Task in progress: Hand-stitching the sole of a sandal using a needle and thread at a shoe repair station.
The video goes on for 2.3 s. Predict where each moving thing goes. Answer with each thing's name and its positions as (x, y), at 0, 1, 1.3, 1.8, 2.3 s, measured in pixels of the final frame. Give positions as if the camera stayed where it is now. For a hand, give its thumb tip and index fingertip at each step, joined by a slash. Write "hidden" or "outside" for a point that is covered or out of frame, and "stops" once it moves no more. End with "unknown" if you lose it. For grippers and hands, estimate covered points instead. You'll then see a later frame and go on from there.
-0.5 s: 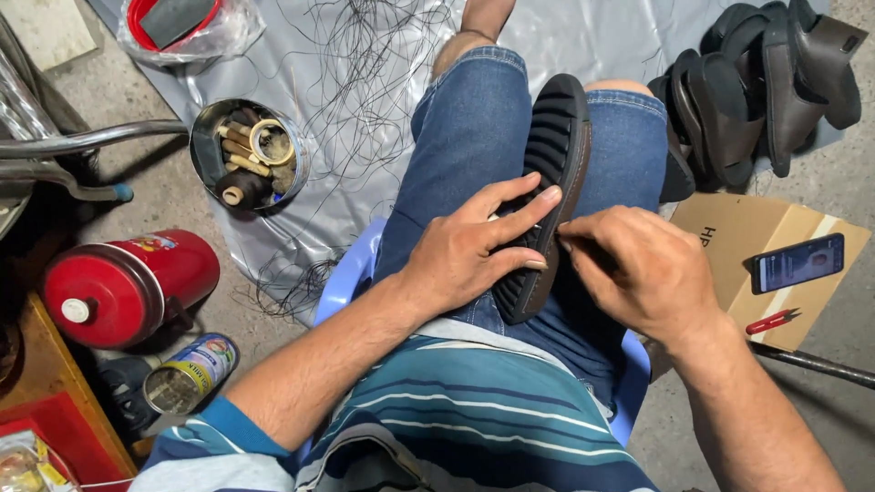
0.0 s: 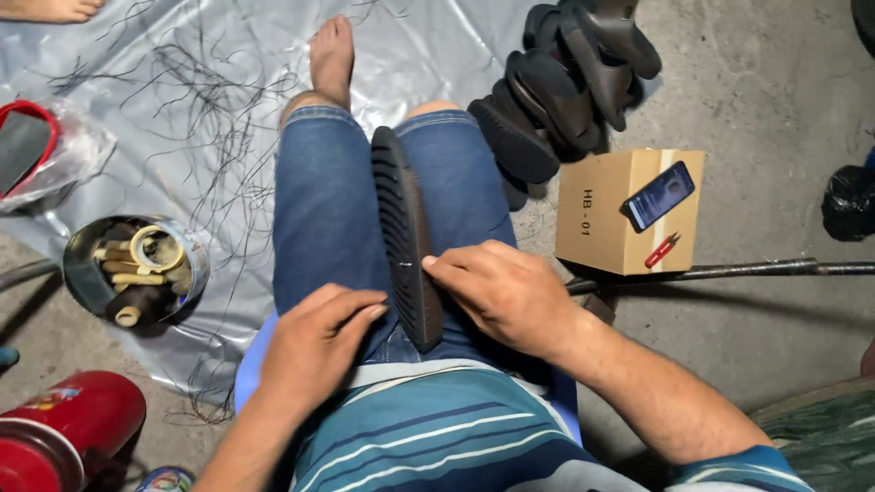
metal stitching needle: (409, 264) (449, 265) (461, 265) (431, 268) hidden
left hand: (378, 309)/(386, 293) (397, 288)/(414, 240) (422, 281)/(429, 262) (426, 298)/(431, 284) (400, 295)/(408, 274)
right hand: (445, 277)/(429, 269) (525, 260)/(477, 221) (493, 280)/(450, 229) (449, 270)/(459, 264) (571, 187)/(561, 166)

